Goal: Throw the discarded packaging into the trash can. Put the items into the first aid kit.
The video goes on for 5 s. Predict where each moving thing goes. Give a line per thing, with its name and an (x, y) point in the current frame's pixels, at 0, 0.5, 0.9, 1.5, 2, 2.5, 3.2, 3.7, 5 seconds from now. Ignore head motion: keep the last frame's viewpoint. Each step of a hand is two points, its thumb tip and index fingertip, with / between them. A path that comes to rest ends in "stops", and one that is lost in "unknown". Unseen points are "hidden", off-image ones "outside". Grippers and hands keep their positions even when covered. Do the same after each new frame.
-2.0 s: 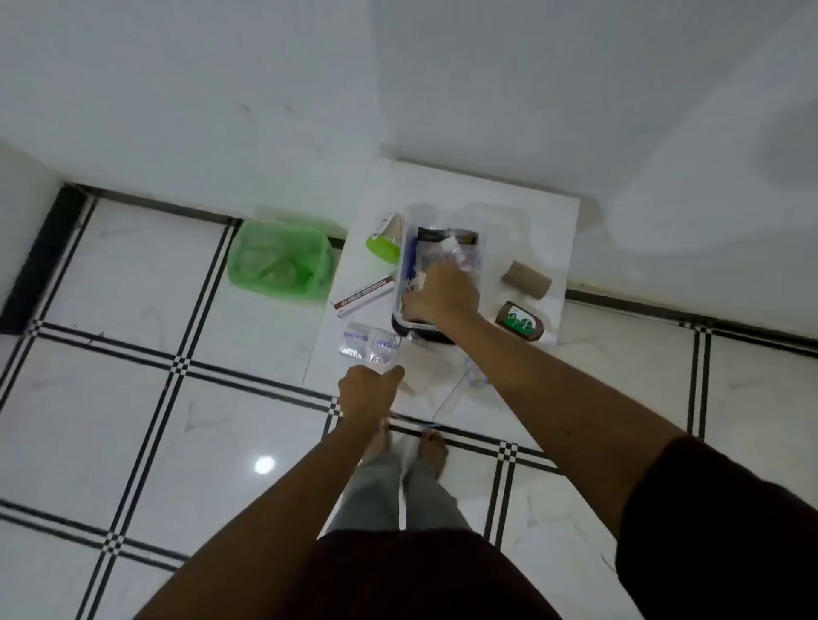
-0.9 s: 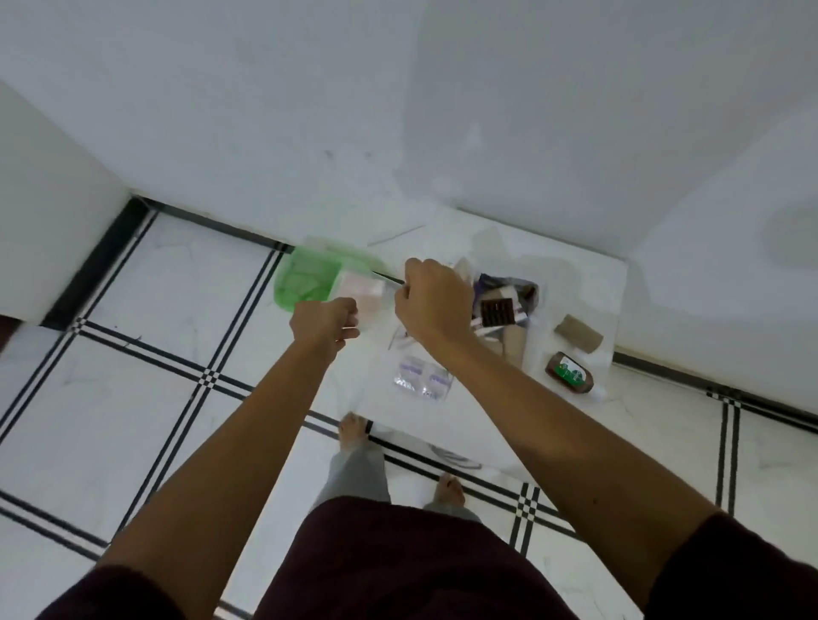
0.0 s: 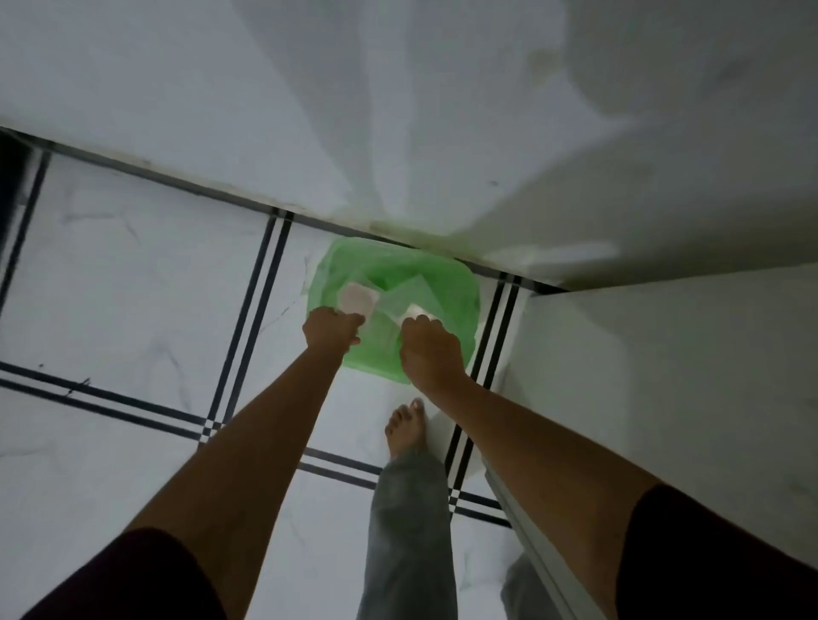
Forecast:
clear wrapper with pinkish paper: (358, 300) (384, 299) stops
clear wrapper with white paper: (413, 304) (412, 325) stops
left hand: (363, 318)/(351, 328) (427, 360)/(411, 335) outside unknown
right hand: (417, 364)/(414, 353) (481, 388)/(486, 380) outside unknown

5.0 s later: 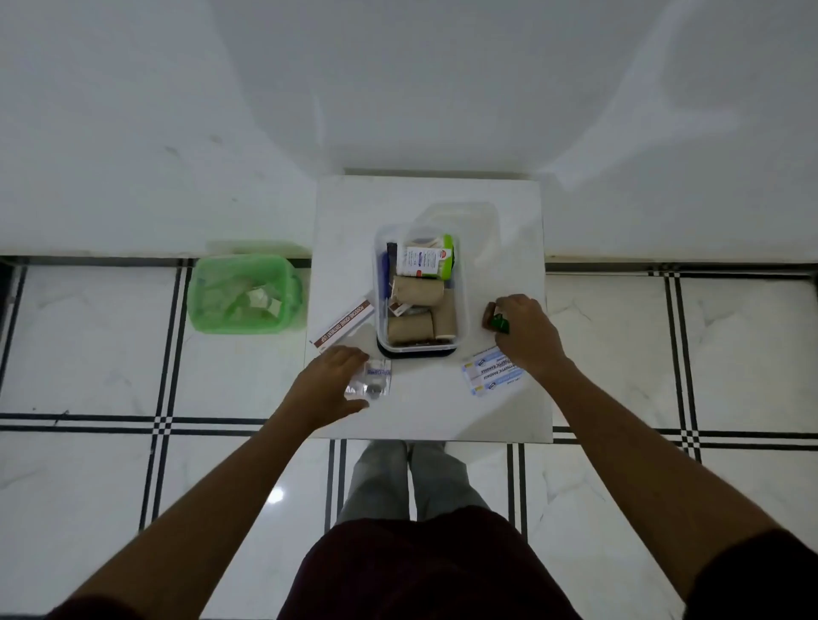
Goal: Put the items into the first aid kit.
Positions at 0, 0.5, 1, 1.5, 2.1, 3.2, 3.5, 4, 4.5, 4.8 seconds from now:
silver blister pack: (368, 380) (359, 369) (379, 277) (385, 278) hidden hidden hidden hidden hidden hidden
brown bottle with green label: (500, 318) (503, 307) (422, 321) (410, 322) (418, 320) (418, 320) (418, 320) (418, 320) hidden hidden
long white and red ointment box: (343, 323) (343, 323) (343, 323) (343, 323) (343, 323) (417, 304) (430, 326) (412, 331) stops
blue and white plaster packets: (493, 371) (493, 371) (493, 371) (493, 371) (493, 371) (485, 373) (485, 376) (509, 319) (391, 302) (401, 301)
left hand: (364, 412)/(362, 366) (358, 382)/(346, 386) (373, 278)/(375, 287) (389, 273)/(373, 285) (346, 291)/(343, 291) (390, 320)/(399, 289) (409, 341)/(418, 312) (372, 293)/(370, 292) (373, 304)/(374, 306) (384, 309)/(380, 307)
right hand: (504, 338)/(501, 307) (496, 329)/(503, 292) (428, 342)/(420, 309) (424, 337)/(418, 320) (471, 309)/(460, 299) (489, 387)/(482, 345) (501, 402)/(498, 369) (497, 330)/(505, 326) (409, 305)/(419, 297) (439, 299)/(444, 291)

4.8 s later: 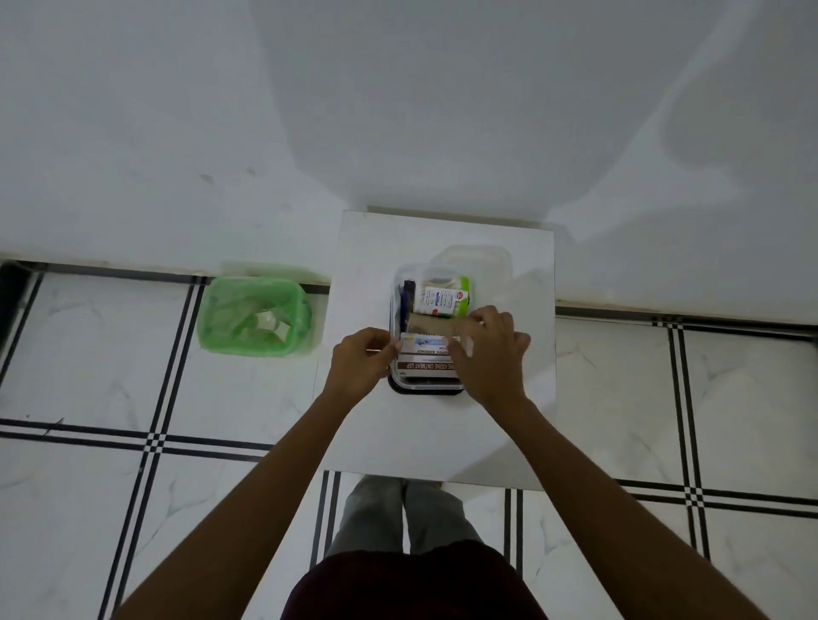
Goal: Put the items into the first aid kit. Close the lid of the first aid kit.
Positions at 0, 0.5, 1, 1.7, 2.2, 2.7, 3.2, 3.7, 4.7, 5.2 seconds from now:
blue and white plaster packets: (431, 344) (412, 341) (412, 341) hidden hidden hidden hidden hidden hidden hidden
clear plastic first aid box: (431, 327) (420, 335) (390, 323) (434, 331) stops
black lid with first aid label: (426, 391) (426, 391) (459, 336) (443, 328) (438, 328) (436, 323) (434, 326) (435, 323) stops
left hand: (399, 344)/(395, 341) (372, 356)/(379, 352) (346, 346)/(355, 335) (382, 323)/(388, 325) (399, 328)/(393, 313) (396, 323)/(386, 302) (397, 333)/(386, 310) (396, 323)/(385, 303) (389, 279)/(407, 307) (410, 278)/(384, 252)
right hand: (453, 338)/(458, 330) (466, 351)/(470, 360) (492, 343)/(492, 353) (394, 340)/(395, 323) (469, 323)/(476, 313) (478, 318)/(479, 317) (476, 318)/(479, 319) (473, 313)/(474, 323) (473, 284)/(458, 308) (442, 285)/(471, 260)

